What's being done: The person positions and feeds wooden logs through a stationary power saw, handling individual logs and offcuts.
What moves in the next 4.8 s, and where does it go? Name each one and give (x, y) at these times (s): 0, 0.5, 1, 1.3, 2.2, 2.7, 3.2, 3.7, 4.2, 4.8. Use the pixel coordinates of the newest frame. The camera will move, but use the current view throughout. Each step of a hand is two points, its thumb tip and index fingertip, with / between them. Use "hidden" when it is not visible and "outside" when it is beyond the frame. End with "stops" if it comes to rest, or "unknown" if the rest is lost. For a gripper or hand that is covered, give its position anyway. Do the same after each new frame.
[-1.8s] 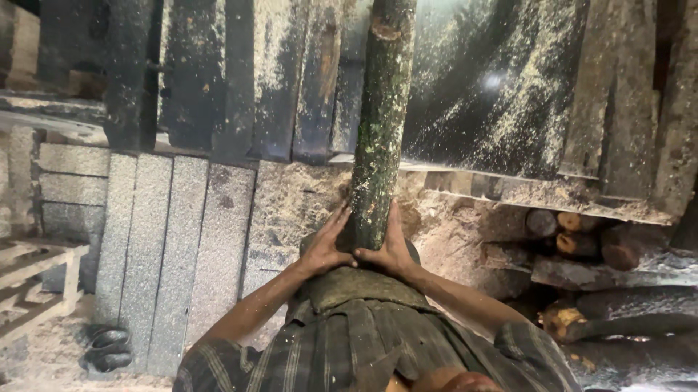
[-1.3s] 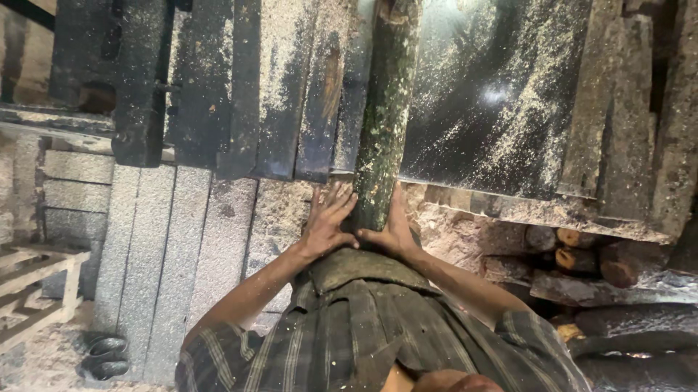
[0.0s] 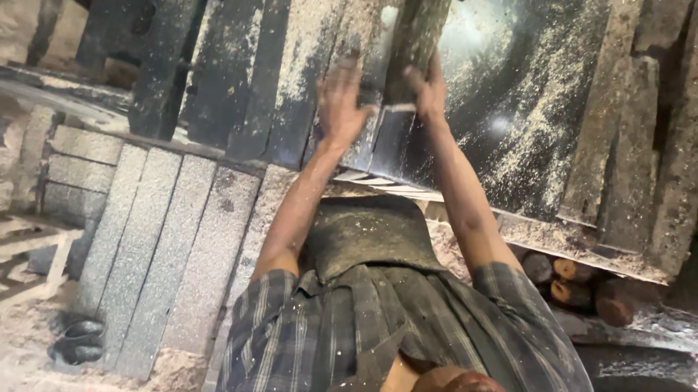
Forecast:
mossy green log: (418, 44) (448, 67) (476, 90) (497, 106) (448, 127) (371, 166) (384, 106) (380, 100) (389, 113) (392, 94)
long dark flat guide strip: (265, 76) (289, 79) (353, 172) (353, 113) (355, 84) stops
left hand: (379, 112)/(356, 63) (291, 153)/(260, 127) (331, 288)/(324, 255) (334, 232)/(323, 202) (377, 235)/(367, 209) (339, 282)/(339, 256) (363, 238)/(334, 186) (367, 192)/(340, 140) (350, 242)/(337, 196) (361, 199)/(349, 146)
right hand: (404, 80)/(434, 48) (356, 169)/(377, 147) (339, 237)/(343, 220) (339, 158)/(341, 150) (422, 146)/(470, 116) (330, 239)/(372, 200) (342, 180)/(386, 145) (345, 138)/(388, 107) (356, 237)/(377, 206) (367, 194)/(388, 159)

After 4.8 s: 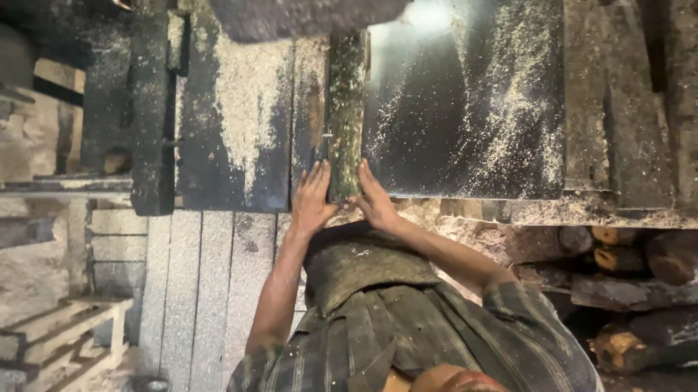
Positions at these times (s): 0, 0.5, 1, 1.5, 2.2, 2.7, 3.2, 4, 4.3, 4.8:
mossy green log: (346, 109) (348, 81) hidden hidden hidden hidden hidden hidden hidden hidden
left hand: (348, 207)/(325, 163) (344, 145)/(321, 115) (332, 157)/(317, 137) (345, 162)/(332, 142) (561, 215)/(552, 186) (574, 214)/(566, 182) (595, 219)/(587, 189) (592, 227)/(562, 202) (457, 245)/(425, 252) (420, 204)/(387, 211)
right hand: (352, 201)/(362, 166) (352, 159)/(367, 136) (411, 246)/(415, 233) (576, 283)/(564, 279) unknown

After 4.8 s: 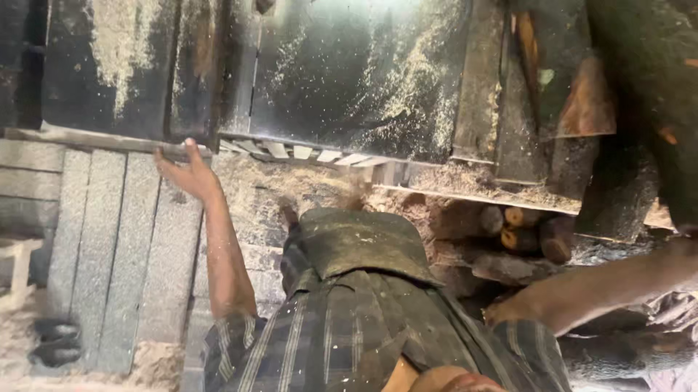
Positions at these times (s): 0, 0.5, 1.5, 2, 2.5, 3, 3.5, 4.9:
long dark flat guide strip: (220, 68) (220, 68) (153, 91) (127, 130) outside outside stops
thick log with orange patches: (654, 93) (452, 114) (271, 39) (258, 28) (290, 42) (283, 118) (293, 154) (214, 183)
left hand: (191, 140)/(155, 150) (135, 174)/(150, 166) (163, 162)/(174, 162) (178, 209)/(157, 181) (104, 159)/(49, 124) (247, 207)/(242, 169) (269, 213)/(289, 208) (193, 289)/(218, 273)
right hand: (611, 142)/(689, 157) (402, 202)/(416, 187) (221, 112)/(238, 76) (233, 100)/(245, 65) (259, 83)/(299, 54) (263, 210)/(293, 173) (274, 245)/(308, 200) (190, 330)/(237, 264)

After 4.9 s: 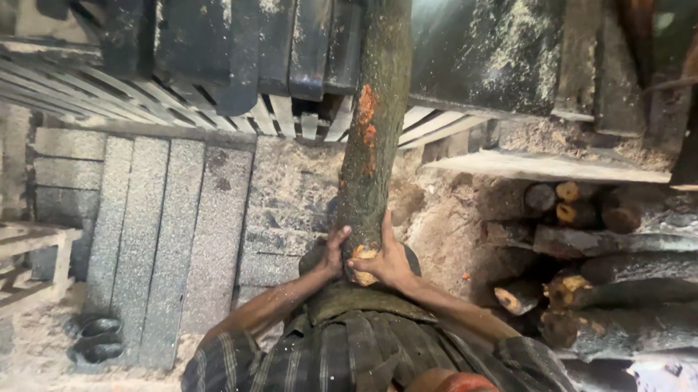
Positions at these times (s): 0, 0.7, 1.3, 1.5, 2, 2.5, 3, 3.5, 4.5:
thick log with orange patches: (376, 125) (371, 114) (374, 87) (371, 75) (359, 24) outside (362, 2) outside outside
left hand: (346, 226)/(358, 215) (344, 218)/(359, 209) (344, 186)/(360, 184) (342, 175)/(358, 168) (344, 127)/(343, 108) (357, 68)/(343, 45) (341, 7)/outside outside (255, 36)/(240, 20)
right hand: (351, 263)/(392, 208) (348, 255)/(389, 200) (348, 222)/(389, 166) (346, 210)/(387, 153) (345, 158)/(388, 96) (351, 97)/(398, 41) (350, 36)/outside outside outside

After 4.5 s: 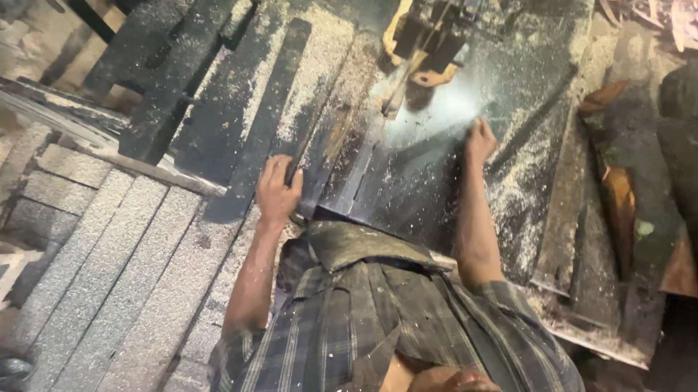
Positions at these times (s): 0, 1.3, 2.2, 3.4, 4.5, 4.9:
thick log with orange patches: (436, 49) (383, 275) (360, 264) (377, 217) (386, 170) (385, 148)
left hand: (299, 173)/(290, 159) (328, 358)/(328, 335) (305, 359)/(308, 343) (337, 312)/(334, 279) (360, 204)/(358, 189) (356, 161)/(348, 143)
right hand: (478, 116)/(474, 119) (335, 361)/(383, 330) (318, 370)/(364, 332) (338, 313)/(378, 279) (385, 205)/(403, 190) (395, 156)/(405, 144)

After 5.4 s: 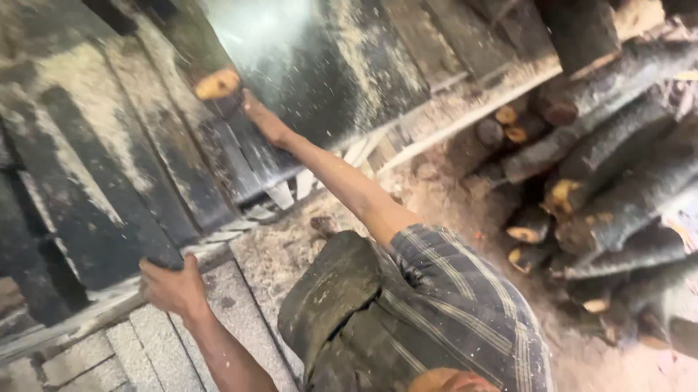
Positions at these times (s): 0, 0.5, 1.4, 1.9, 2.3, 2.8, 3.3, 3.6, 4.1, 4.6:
long dark flat guide strip: (111, 176) (247, 183) (151, 122) (188, 116) stops
thick log with orange patches: (191, 44) (220, 61) (266, 90) (268, 117) (271, 176) (266, 179) (253, 165) (241, 157) (241, 125) (235, 96)
left hand: (193, 255)/(145, 263) (307, 271)/(279, 245) (314, 165)/(299, 153) (305, 228)/(306, 209) (323, 298)/(307, 273) (323, 300)/(303, 271) (317, 307)/(304, 276) (306, 291)/(292, 260) (312, 245)/(265, 221) (290, 190)/(250, 172)
right hand: (243, 103)/(242, 87) (274, 237)/(268, 214) (186, 158)/(180, 139) (261, 167)/(287, 113) (277, 238)/(293, 179) (275, 242)/(291, 185) (270, 249)/(288, 190) (268, 241)/(281, 190) (327, 244)/(295, 186) (313, 202)/(286, 146)

